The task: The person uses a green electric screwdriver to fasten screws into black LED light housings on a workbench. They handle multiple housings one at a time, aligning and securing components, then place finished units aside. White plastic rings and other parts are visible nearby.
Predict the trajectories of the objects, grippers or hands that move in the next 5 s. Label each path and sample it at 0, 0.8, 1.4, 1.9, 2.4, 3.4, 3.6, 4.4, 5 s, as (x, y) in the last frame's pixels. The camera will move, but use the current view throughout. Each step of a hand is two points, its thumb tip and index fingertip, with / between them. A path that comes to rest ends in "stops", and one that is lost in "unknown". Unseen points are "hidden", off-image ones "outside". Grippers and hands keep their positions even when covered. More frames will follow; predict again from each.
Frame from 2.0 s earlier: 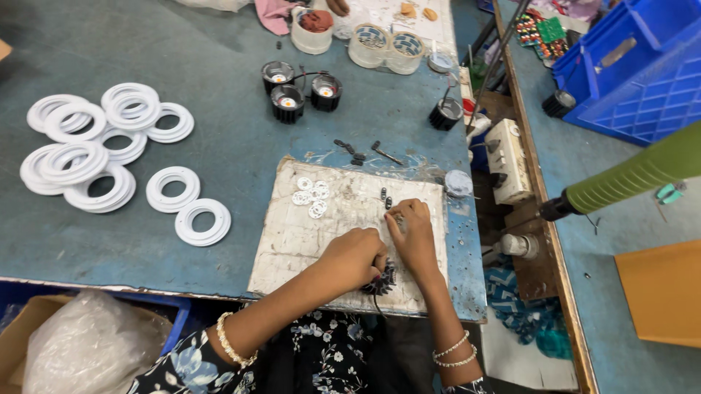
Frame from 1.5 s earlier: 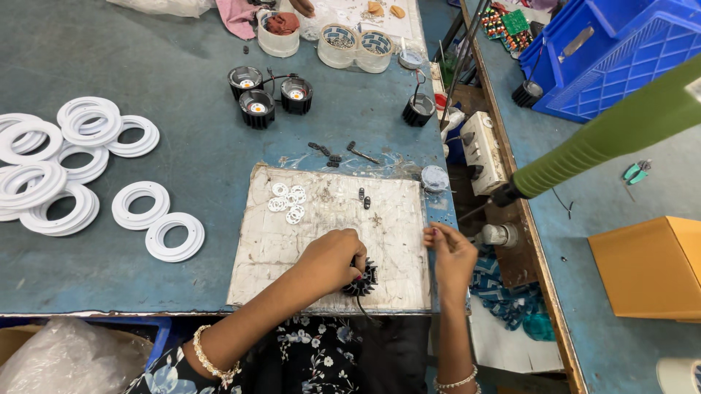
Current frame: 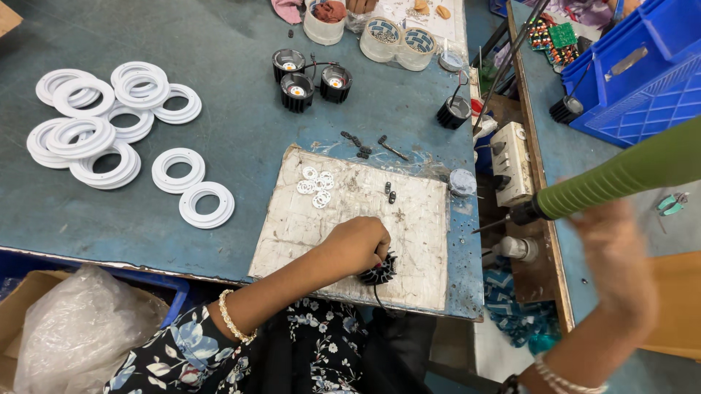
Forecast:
green electric screwdriver: (619, 175) (548, 207) (524, 239) (499, 210) (488, 198) (493, 186) (494, 189) (500, 192) (503, 189)
right hand: (590, 225)/(579, 188) (656, 237)/(528, 215) (623, 280)/(507, 232) (564, 261)/(468, 213) (543, 246)/(457, 200) (542, 232)/(455, 199) (552, 229)/(457, 195) (550, 237)/(462, 193) (553, 232)/(463, 195)

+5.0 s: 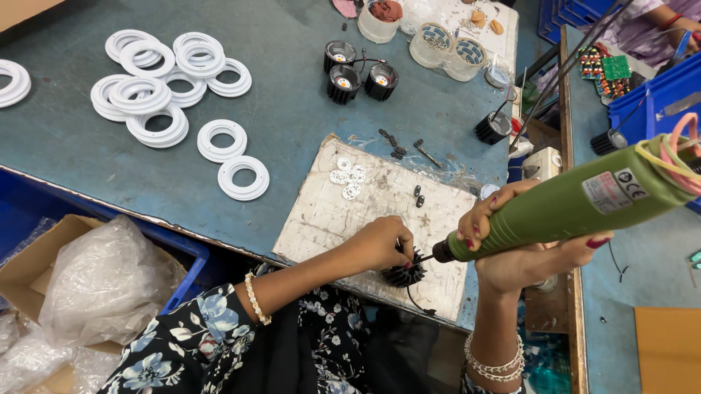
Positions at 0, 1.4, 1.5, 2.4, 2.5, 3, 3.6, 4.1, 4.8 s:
green electric screwdriver: (561, 208) (522, 216) (531, 214) (578, 232) (576, 227) (565, 215) (553, 206) (574, 213) (654, 235)
left hand: (407, 266)/(404, 259) (412, 274)/(404, 248) (419, 291)/(411, 240) (408, 293)/(408, 263) (408, 293)/(408, 263) (408, 294)/(408, 264) (406, 298)/(406, 270) (405, 296)/(406, 267) (413, 277)/(412, 266)
right hand: (604, 258)/(508, 209) (566, 243)/(485, 203) (574, 255)/(494, 199) (620, 286)/(514, 222) (619, 284)/(517, 220) (611, 263)/(509, 208) (606, 243)/(500, 204) (625, 264)/(520, 206) outside/(579, 239)

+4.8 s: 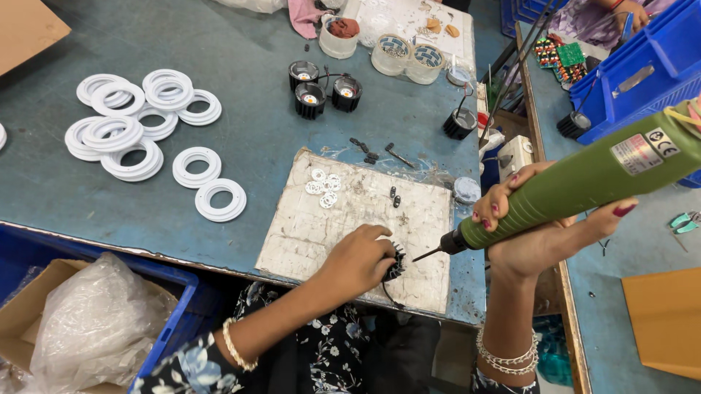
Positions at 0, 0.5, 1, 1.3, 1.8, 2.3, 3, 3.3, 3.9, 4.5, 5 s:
green electric screwdriver: (575, 184) (579, 190) (576, 190) (571, 189) (565, 196) (530, 201) (525, 198) (531, 192) (546, 178) stops
left hand: (391, 264)/(389, 254) (381, 253)/(386, 247) (382, 258)/(385, 254) (387, 258)/(389, 255) (389, 249)/(388, 245) (384, 244)/(384, 241) (362, 210)/(361, 204) (399, 231)/(401, 216) (406, 233)/(411, 225) (401, 229)/(410, 222) (398, 232)/(397, 231)
right hand: (637, 230)/(521, 200) (639, 234)/(520, 206) (630, 232)/(522, 204) (626, 230)/(521, 204) (623, 235)/(526, 208) (591, 222)/(517, 208) (581, 219)/(513, 206) (593, 219)/(518, 195) (613, 215)/(520, 181) (619, 218)/(525, 183) (619, 221)/(527, 185)

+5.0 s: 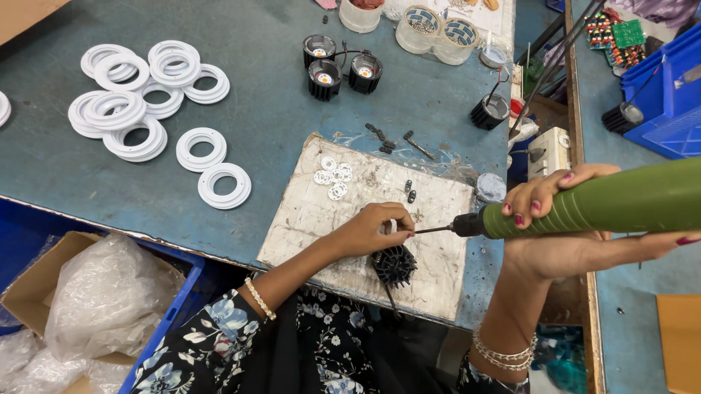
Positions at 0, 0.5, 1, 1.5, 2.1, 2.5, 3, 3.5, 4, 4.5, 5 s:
green electric screwdriver: (586, 204) (594, 205) (595, 207) (600, 231) (575, 255) (620, 254) (606, 238) (648, 239) (626, 269) (589, 285) (581, 281)
left hand: (408, 236)/(407, 234) (378, 175)/(377, 169) (370, 168)/(376, 154) (378, 219)/(382, 215) (384, 269)/(391, 240) (386, 269)/(395, 241) (389, 265)/(401, 241) (371, 215)/(379, 197) (369, 224)/(367, 216) (386, 283)/(387, 273) (394, 253)/(393, 251)
right hand: (677, 265)/(561, 203) (684, 264)/(563, 201) (679, 267)/(551, 210) outside/(573, 233) (691, 328)/(558, 256) (695, 329)/(544, 251) (679, 299)/(536, 228) outside/(576, 231) outside/(584, 275) (697, 357)/(580, 286) (699, 353)/(576, 280)

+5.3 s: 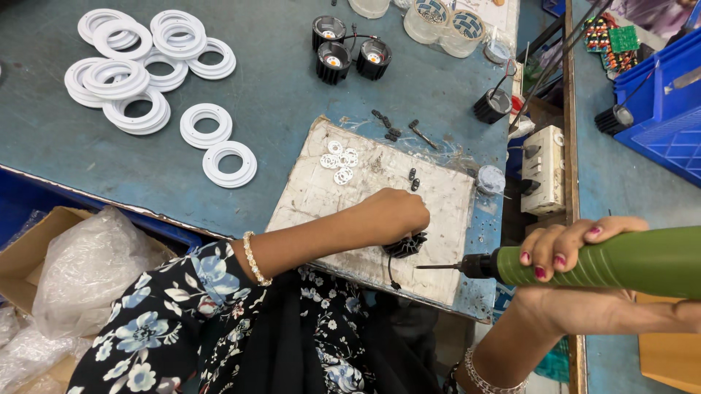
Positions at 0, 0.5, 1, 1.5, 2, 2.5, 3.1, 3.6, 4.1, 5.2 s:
green electric screwdriver: (597, 264) (595, 257) (605, 250) (565, 211) (553, 202) (533, 192) (537, 192) (542, 191) (563, 182) (567, 190)
left hand: (410, 229)/(405, 228) (414, 227)/(414, 225) (401, 230)/(406, 229) (396, 235)/(402, 234) stops
right hand: outside/(585, 261) (698, 330)/(579, 256) outside/(611, 246) (647, 273)/(546, 209) (625, 262)/(528, 200) (584, 250)/(499, 190) (597, 252)/(502, 195) (600, 248)/(499, 194) (587, 228)/(504, 183) (520, 176)/(533, 171)

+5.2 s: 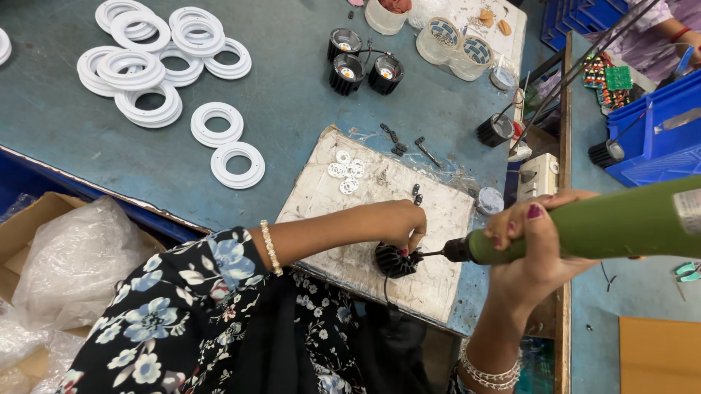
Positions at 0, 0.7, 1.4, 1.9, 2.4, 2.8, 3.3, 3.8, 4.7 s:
green electric screwdriver: (586, 228) (582, 255) (572, 244) (569, 239) (562, 242) (563, 247) (560, 242) (556, 241) (560, 233)
black finned LED housing: (396, 258) (403, 267) stops
right hand: (541, 210)/(552, 206) (650, 315)/(557, 244) (629, 301)/(542, 234) (635, 299)/(538, 233) (614, 297)/(533, 235) (626, 315)/(537, 239) (628, 304)/(530, 239) (626, 314)/(529, 240) (626, 294)/(528, 232)

